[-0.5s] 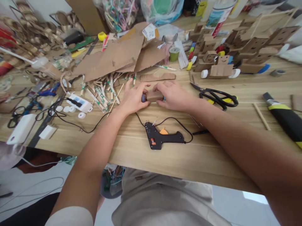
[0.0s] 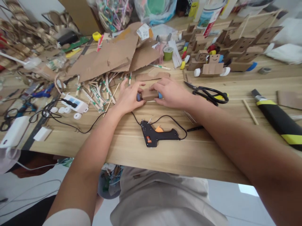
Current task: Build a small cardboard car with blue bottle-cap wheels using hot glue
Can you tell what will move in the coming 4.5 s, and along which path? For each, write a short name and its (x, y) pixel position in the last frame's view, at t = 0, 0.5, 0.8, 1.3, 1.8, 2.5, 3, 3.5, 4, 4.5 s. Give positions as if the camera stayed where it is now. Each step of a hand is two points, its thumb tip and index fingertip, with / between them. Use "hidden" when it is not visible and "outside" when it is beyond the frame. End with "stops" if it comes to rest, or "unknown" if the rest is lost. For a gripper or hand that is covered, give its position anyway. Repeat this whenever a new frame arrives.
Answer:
small cardboard car with blue bottle-cap wheels: (149, 95) (149, 95) (149, 96) (150, 96) (155, 85) (169, 65) (176, 52) (186, 42) (185, 44) (179, 49)
left hand: (142, 100)/(145, 87) (139, 99)/(142, 86) (110, 70)/(109, 63) (91, 68)/(93, 69) (98, 67)/(100, 76) (109, 63)/(107, 76) (136, 66)/(137, 66) (57, 40)/(52, 62) (83, 64)/(70, 51) (127, 59)/(125, 80)
right hand: (153, 98)/(147, 92) (153, 98)/(147, 92) (153, 98)/(147, 93) (150, 100)/(145, 91) (153, 89)/(153, 84) (176, 62)/(163, 70) (182, 50)/(171, 58) (186, 41)/(178, 47) (180, 43)/(176, 48) (184, 47)/(172, 53)

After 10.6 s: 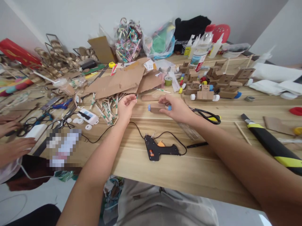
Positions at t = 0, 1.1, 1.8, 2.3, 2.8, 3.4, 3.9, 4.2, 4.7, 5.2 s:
small cardboard car with blue bottle-cap wheels: (159, 109) (153, 110) stops
left hand: (137, 100)/(133, 96) (145, 117)/(145, 110) (149, 115)/(149, 109) (149, 114)/(150, 108) (149, 114)/(150, 108) (146, 113)/(147, 108) (147, 113)/(149, 106) (147, 113)/(148, 106) (142, 114)/(143, 106) (141, 114)/(143, 110)
right hand: (158, 110)/(156, 104) (163, 113)/(158, 106) (154, 113)/(151, 106) (152, 114)/(147, 111) (154, 116)/(147, 107) (157, 112)/(151, 100) (159, 113)/(155, 104) (159, 112)/(156, 106) (162, 113)/(157, 104) (159, 111)/(157, 107)

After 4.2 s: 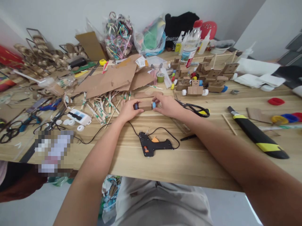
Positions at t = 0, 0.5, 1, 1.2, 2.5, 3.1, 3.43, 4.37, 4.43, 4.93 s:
small cardboard car with blue bottle-cap wheels: (145, 105) (145, 106) (146, 106) (145, 105) (143, 96) (141, 95) (142, 96) (144, 97) (144, 98) (136, 100)
left hand: (141, 111)/(142, 104) (136, 112)/(137, 104) (135, 111)/(137, 107) (138, 112)/(138, 101) (138, 95)/(138, 98) (136, 92)/(135, 97) (137, 94)/(136, 99) (140, 94)/(141, 99) (140, 94)/(141, 99) (136, 103)/(131, 98)
right hand: (153, 108)/(149, 103) (155, 110)/(150, 101) (153, 108)/(151, 104) (152, 109)/(149, 101) (150, 105)/(136, 96) (152, 108)/(135, 98) (152, 108)/(136, 97) (145, 95)/(151, 110) (146, 98)/(152, 112) unknown

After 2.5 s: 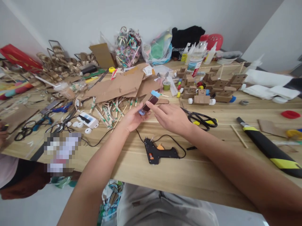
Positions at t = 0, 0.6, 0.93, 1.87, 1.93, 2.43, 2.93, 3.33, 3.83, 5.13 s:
small cardboard car with blue bottle-cap wheels: (149, 103) (147, 102) (149, 103) (151, 104) (151, 105) (142, 106) (133, 96) (128, 91) (130, 91) (122, 85)
clear plastic ruler: (188, 134) (188, 134) (188, 134) (188, 134) (188, 134) (188, 134) (188, 134) (182, 124) (181, 126) (152, 123)
left hand: (145, 102)/(144, 105) (143, 99)/(142, 104) (144, 101)/(142, 105) (147, 100)/(147, 106) (147, 101)/(148, 105) (142, 109)/(138, 104) (134, 98)/(127, 95) (129, 94)/(123, 92) (129, 95)/(125, 92) (121, 88)/(117, 86)
right hand: (156, 112)/(143, 103) (157, 115)/(142, 104) (158, 115)/(142, 103) (152, 102)/(157, 117) (153, 105)/(158, 119) unknown

